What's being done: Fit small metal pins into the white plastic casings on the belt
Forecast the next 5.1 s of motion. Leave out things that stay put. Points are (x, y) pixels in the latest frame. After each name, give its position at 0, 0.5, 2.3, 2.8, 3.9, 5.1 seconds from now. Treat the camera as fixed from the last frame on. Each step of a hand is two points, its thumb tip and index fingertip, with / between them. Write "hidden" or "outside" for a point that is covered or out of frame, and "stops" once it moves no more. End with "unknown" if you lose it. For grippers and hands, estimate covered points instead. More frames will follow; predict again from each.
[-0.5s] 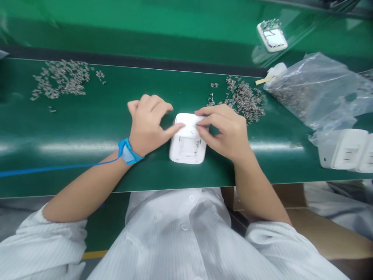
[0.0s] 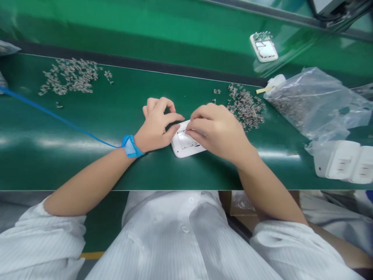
white plastic casing: (190, 140) (187, 142) (188, 138) (190, 140) (167, 136) (199, 155)
small metal pin: (165, 103) (165, 103) (165, 103) (165, 103) (165, 103) (157, 105)
left hand: (181, 124)/(182, 122) (176, 127)/(172, 129) (181, 131)/(171, 132) (182, 131)/(169, 131) (151, 132)/(144, 134) (193, 151)/(185, 142)
right hand: (191, 128)/(193, 133) (186, 127)/(187, 131) (191, 140)/(200, 144) (199, 138)/(198, 144) (294, 119)/(296, 116) (156, 104)/(159, 101)

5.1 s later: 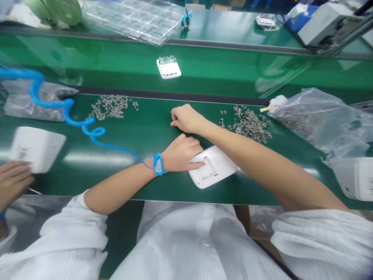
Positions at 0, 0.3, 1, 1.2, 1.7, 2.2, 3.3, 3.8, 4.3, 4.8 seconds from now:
white plastic casing: (212, 166) (210, 163) (209, 163) (206, 163) (204, 164) (207, 161) (211, 159) (214, 161) (211, 160) (209, 157)
small metal pin: (171, 124) (186, 120) (203, 151) (203, 157) (197, 157) (200, 156) hidden hidden hidden hidden
small metal pin: hidden hidden hidden hidden hidden hidden hidden (162, 122) (211, 157) (204, 161)
left hand: (206, 163)/(198, 155) (205, 155)/(200, 148) (197, 155)/(195, 149) (196, 153)/(193, 152) (193, 153)/(192, 154) (194, 156)/(191, 154) (124, 113)/(125, 107) (160, 121)/(161, 124) (208, 160)/(210, 159) (199, 164)/(206, 160)
right hand: (171, 123)/(173, 121) (190, 119)/(186, 124) (222, 152)/(212, 155) (209, 153)/(205, 157) (201, 157)/(203, 160) (207, 156)/(202, 144) (227, 148)/(229, 144) (229, 147)/(229, 147) (214, 163)/(212, 168) (205, 168)/(204, 165)

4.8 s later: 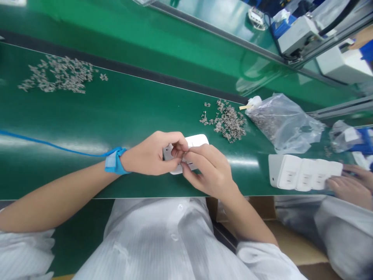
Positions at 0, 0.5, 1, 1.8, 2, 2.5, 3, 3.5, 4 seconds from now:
left hand: (177, 159)/(185, 156) (176, 154)/(186, 156) (186, 159)/(189, 159) (181, 161)/(183, 163) (180, 158)/(177, 161) (182, 158)/(171, 161) (183, 155)/(178, 158) stops
right hand: (183, 164)/(182, 161) (185, 156)/(183, 157) (186, 162)/(191, 159) (186, 158)/(192, 152) (186, 153)/(193, 149) (190, 162)/(181, 160) (191, 159)/(192, 162) (189, 155)/(195, 162) (188, 161)/(191, 162)

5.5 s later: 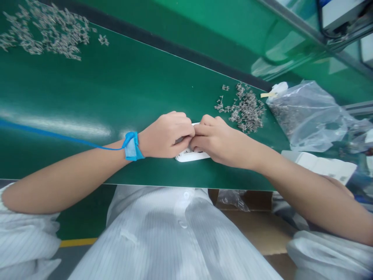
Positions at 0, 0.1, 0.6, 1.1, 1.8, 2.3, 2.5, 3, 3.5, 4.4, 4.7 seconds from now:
white plastic casing: (195, 143) (196, 143) (196, 143) (199, 141) (182, 133) (89, 106) stops
white plastic casing: (302, 159) (302, 159) (302, 159) (302, 159) (298, 164) (251, 155) (202, 158) (209, 155) stops
small metal pin: hidden hidden hidden hidden hidden hidden hidden hidden (221, 99) (223, 110) (223, 110)
left hand: (190, 135)/(185, 143) (191, 136)/(185, 143) (191, 138)/(184, 145) (191, 138)/(187, 144) (181, 147)/(182, 146) (148, 144)/(155, 135) (182, 150)/(183, 144) (199, 142)/(199, 138) (217, 106)/(221, 101) (224, 108)/(215, 116) (223, 104)/(214, 114)
right hand: (200, 141)/(195, 149) (201, 140)/(195, 151) (198, 143)/(193, 157) (201, 141)/(195, 155) (276, 165)/(291, 169) (224, 156)/(224, 149) (242, 104)/(232, 104) (230, 88)/(221, 87) (226, 100)/(224, 104) (232, 112)/(227, 120) (228, 112)/(223, 119)

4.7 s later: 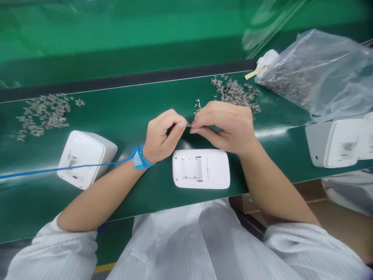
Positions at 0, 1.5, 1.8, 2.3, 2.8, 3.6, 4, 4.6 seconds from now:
left hand: (185, 122)/(185, 131) (184, 127)/(189, 127) (187, 126)/(191, 129) (184, 126)/(187, 126) (183, 130)/(183, 132) stops
right hand: (194, 127)/(192, 135) (192, 126)/(197, 123) (193, 123)/(197, 120) (192, 125)/(192, 127) (190, 125)/(183, 121) (188, 119)/(188, 119) (191, 125)/(190, 126) (195, 117)/(190, 115)

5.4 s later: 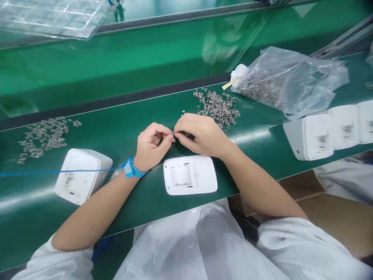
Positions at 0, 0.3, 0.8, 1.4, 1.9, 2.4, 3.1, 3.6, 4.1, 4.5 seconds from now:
white plastic casing: (190, 175) (190, 175) (187, 175) (188, 175) (188, 175) (187, 174) (184, 180) (195, 169) (191, 152) (192, 151)
small metal pin: (174, 135) (186, 152) (181, 168) (179, 170) (180, 168) hidden hidden hidden hidden hidden
small metal pin: hidden hidden hidden hidden hidden hidden hidden (87, 126) (192, 137) (201, 170)
left hand: (174, 137)/(172, 138) (177, 150)/(175, 158) (169, 153)/(173, 157) (177, 166)/(170, 163) (177, 167)/(169, 163) (176, 167)/(170, 164) (177, 175)/(169, 171) (178, 171)/(169, 168) (185, 158)/(171, 166) (189, 131)/(169, 129)
right hand: (179, 134)/(179, 139) (189, 153)/(192, 153) (184, 169)/(186, 172) (185, 168)/(180, 157) (188, 170)/(183, 172) (193, 172)/(185, 172) (78, 123)/(78, 127) (94, 123)/(87, 126) (197, 134)/(193, 135) (209, 171)/(202, 171)

